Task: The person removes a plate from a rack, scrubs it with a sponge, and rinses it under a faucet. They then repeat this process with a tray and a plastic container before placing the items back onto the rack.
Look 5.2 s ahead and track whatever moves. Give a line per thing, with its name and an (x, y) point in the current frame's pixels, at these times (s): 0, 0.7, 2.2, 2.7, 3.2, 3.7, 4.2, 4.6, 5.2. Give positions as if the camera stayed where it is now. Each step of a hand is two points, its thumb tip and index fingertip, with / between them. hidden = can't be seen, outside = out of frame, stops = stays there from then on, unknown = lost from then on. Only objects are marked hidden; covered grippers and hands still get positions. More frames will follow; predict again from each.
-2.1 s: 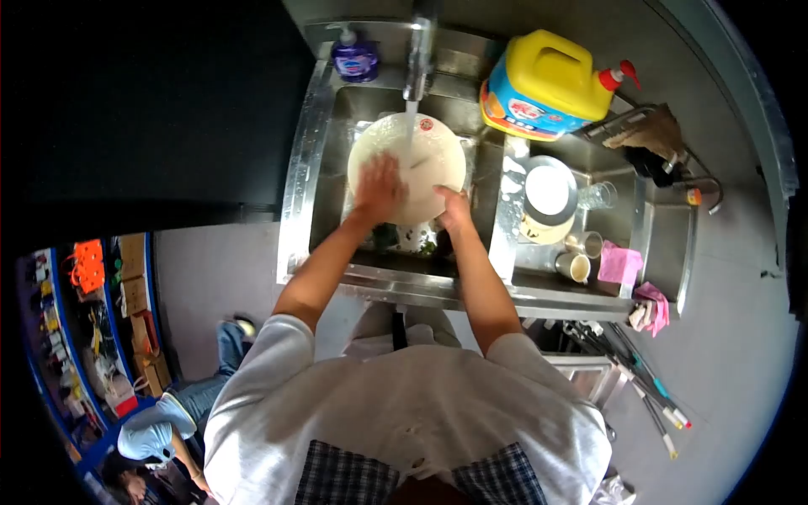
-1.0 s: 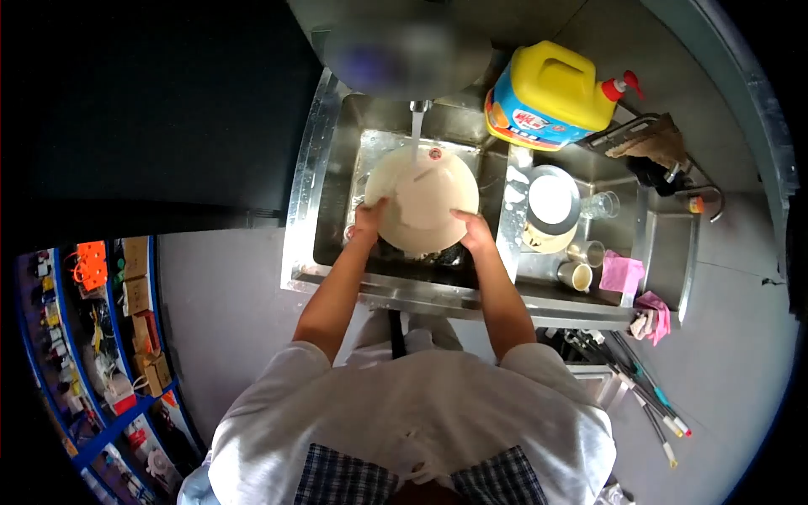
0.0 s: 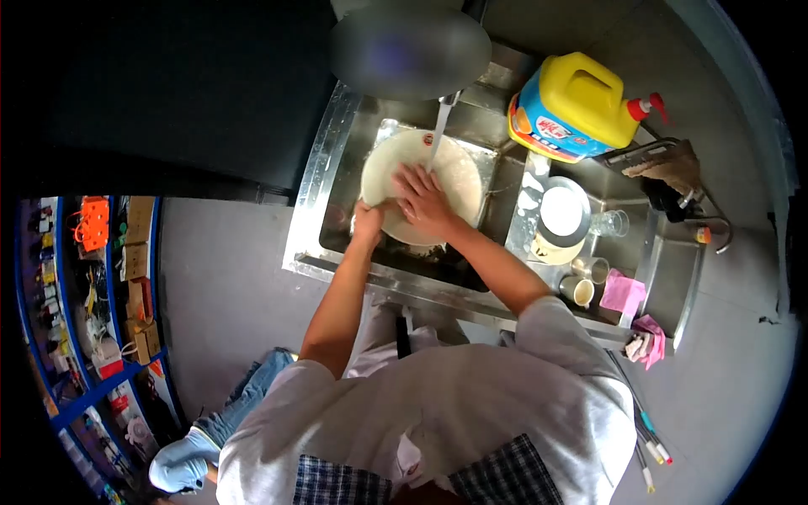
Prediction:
large cream plate: (422, 187) (422, 162) (439, 296) (484, 303) (465, 214) (478, 203) (290, 226) (139, 275) hidden
black glass cabinet door: hidden hidden hidden hidden hidden hidden (59, 365) (62, 262) (62, 262)
left hand: (390, 205)/(390, 196) (391, 182)/(389, 172) (344, 325)/(374, 334) (381, 315)/(439, 315) (268, 262)/(239, 202) (125, 231)/(114, 234) (118, 408)/(108, 402) (113, 395)/(103, 376) unknown
right hand: (412, 194)/(413, 166) (456, 188)/(458, 178) (509, 270)/(497, 249) (560, 281)/(560, 263) (531, 244)/(537, 226) (534, 249)/(544, 218) (360, 267)/(367, 221) (168, 301)/(170, 271) unknown

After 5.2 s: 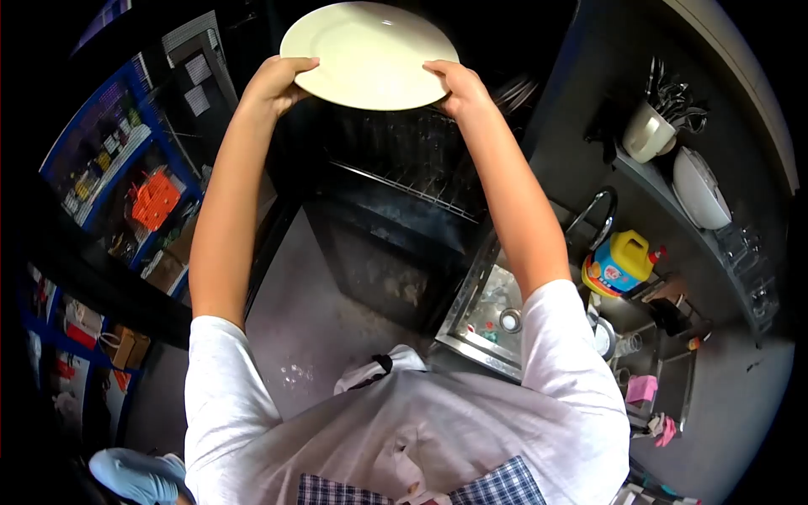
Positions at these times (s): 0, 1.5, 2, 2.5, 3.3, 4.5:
large cream plate: (369, 56) (398, 36) hidden hidden hidden hidden
black glass cabinet door: (145, 189) (145, 189) (145, 189) (169, 198) (308, 215) (399, 190)
left hand: (318, 60)/(319, 57) (409, 39)/(406, 33) (349, 72)/(346, 61) (231, 358)/(218, 351) (400, 361)/(389, 337) (458, 300)/(460, 272)
right hand: (426, 62)/(422, 64) (410, 46)/(419, 51) (389, 41)/(400, 38) (387, 120)/(387, 90) (608, 367)/(606, 367) (595, 336)/(604, 340)

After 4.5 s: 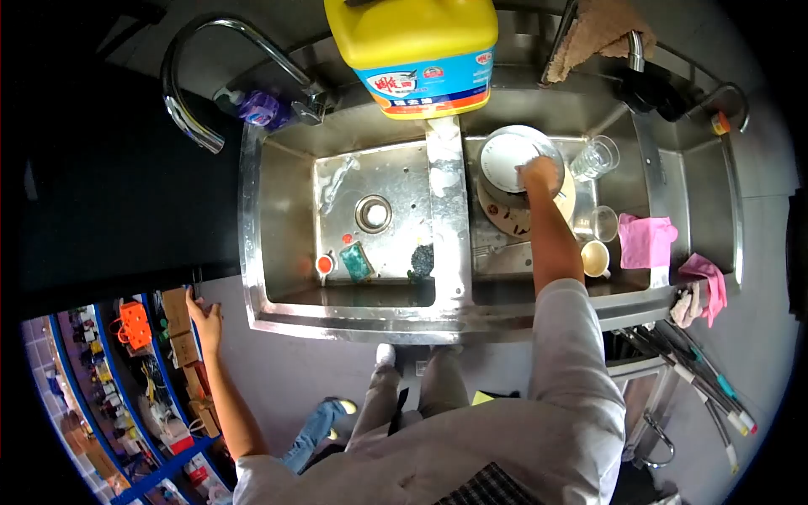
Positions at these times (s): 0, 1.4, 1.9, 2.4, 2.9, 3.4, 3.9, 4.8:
small white plate: (511, 162) (278, 216) (301, 190) (276, 217) (249, 240) (238, 255) (233, 248) (224, 227)
green and yellow sponge: (356, 261) (356, 261) (356, 261) (356, 261) (356, 261) (343, 243) (349, 201) (258, 217)
black glass cabinet door: (114, 288) (96, 299) stops
chrome swivel faucet: (215, 32) (258, 83) (239, 92) (250, 92) (215, 91) stops
left hand: (214, 305)/(190, 286) (279, 209)/(292, 204) (309, 189)/(322, 187) (276, 214)/(292, 209) (252, 238)/(261, 233) (241, 254)/(250, 249) (240, 239)/(249, 233) (223, 199)/(234, 184)
right hand: (519, 168)/(544, 167) (284, 131)/(283, 122) (290, 134)/(292, 121) (296, 119)/(308, 114) (337, 163)/(347, 167) (339, 250)/(353, 232) (338, 182)/(335, 186) (263, 231)/(249, 200)

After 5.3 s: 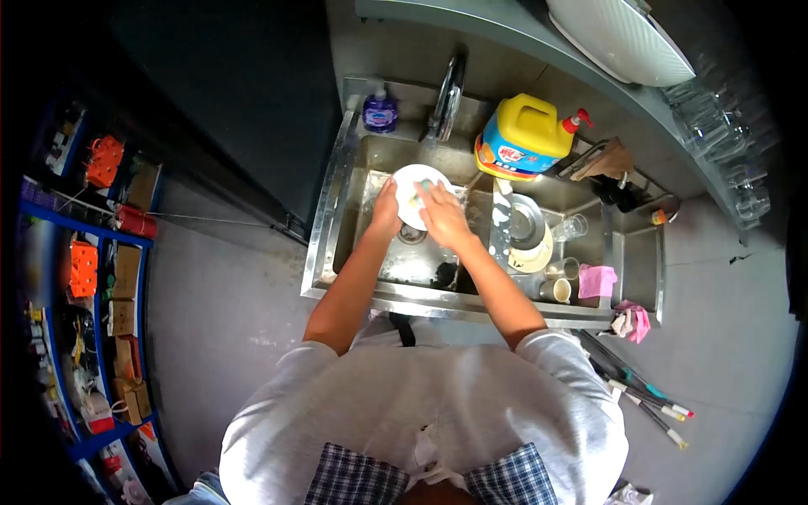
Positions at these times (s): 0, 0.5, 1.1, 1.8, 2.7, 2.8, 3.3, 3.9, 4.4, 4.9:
small white plate: (422, 197) (431, 183) (428, 184) (482, 195) (482, 209) (469, 206) (437, 182) (444, 195) (444, 188) (432, 174)
green and yellow sponge: (424, 192) (420, 186) (452, 170) (505, 197) (492, 227) (498, 201) (424, 184) (478, 185) (455, 209) (453, 160)
left hand: (392, 180)/(399, 173) (391, 168)/(406, 167) (402, 166)/(412, 163) (450, 181)/(457, 176) (445, 196)/(460, 192) (435, 190)/(449, 186) (402, 170)/(413, 167) (424, 179)/(418, 177) (426, 185)/(439, 188) (424, 175)/(429, 176)
right hand: (424, 205)/(420, 179) (413, 206)/(414, 179) (435, 178)/(441, 157) (486, 204)/(494, 183) (473, 222)/(470, 197) (474, 205)/(474, 181) (427, 195)/(423, 171) (455, 204)/(458, 192) (447, 223)/(449, 192) (444, 158)/(458, 144)

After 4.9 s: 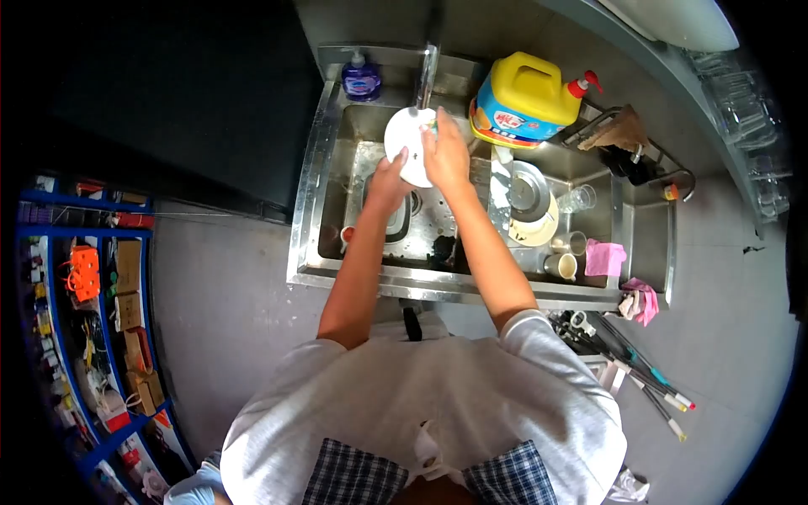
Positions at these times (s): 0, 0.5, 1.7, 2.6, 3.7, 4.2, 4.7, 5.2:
small white plate: (415, 146) (423, 169) (422, 173) (400, 170) (414, 162) (410, 159) (409, 172) (420, 162)
green and yellow sponge: (432, 133) (431, 134) (463, 185) hidden (502, 214) stops
left hand: (404, 149)/(412, 149) (412, 171)/(420, 170) (390, 174)/(405, 170) (388, 167)/(380, 164) (386, 152)/(408, 136) (383, 148)/(401, 140) (390, 154)/(375, 147) (418, 167)/(402, 151)
right hand: (426, 128)/(443, 111) (418, 136)/(432, 120) (459, 191)/(472, 165) (416, 119)/(424, 105) (391, 168)/(396, 138) (423, 152)/(428, 145) (417, 170)/(416, 160) (425, 162)/(423, 161)

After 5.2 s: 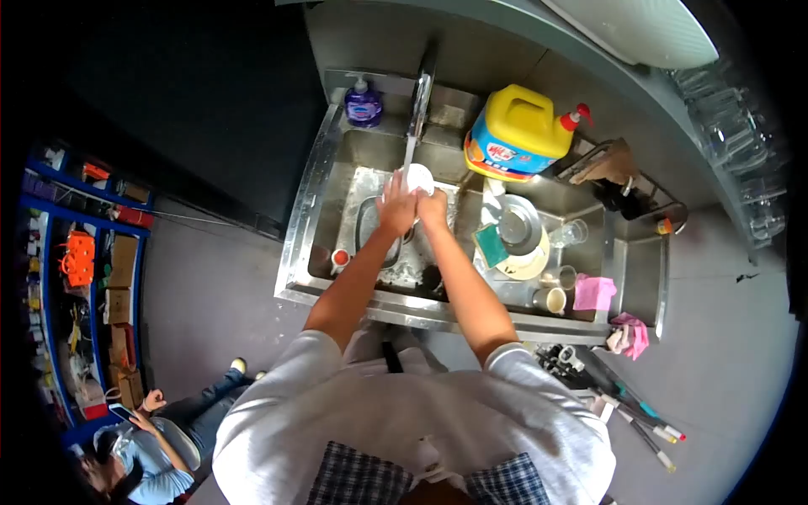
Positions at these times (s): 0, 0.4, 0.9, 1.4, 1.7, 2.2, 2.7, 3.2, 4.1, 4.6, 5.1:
small white plate: (413, 189) (405, 182) (404, 165) (396, 179) (395, 192) (399, 217) (409, 255) (398, 258) (53, 203) outside (210, 7)
black glass cabinet door: (158, 196) (158, 196) (158, 196) (158, 196) (158, 196) (158, 196) (92, 188) (73, 285) (60, 346) (78, 288) (90, 279)
chrome swivel faucet: (422, 95) (422, 95) (422, 95) (427, 92) (428, 89) (397, 92) (397, 92) (397, 92) hidden hidden hidden
left hand: (410, 194)/(396, 178) (390, 180)/(405, 183) (406, 176)/(419, 173) (384, 184)/(391, 183) (374, 193)/(374, 189) (353, 224)/(342, 207) (235, 243)/(222, 223) (212, 351)/(198, 336) (207, 363)/(205, 358) (187, 339)/(197, 336) (157, 339)/(164, 330)
right hand: (417, 190)/(415, 189) (406, 175)/(407, 157) (407, 172)/(412, 147) (415, 144)/(416, 137) (417, 119)/(423, 129) (413, 223)/(417, 213) (411, 272)/(426, 262) (406, 262)/(418, 247) (48, 203)/(50, 178) outside outside

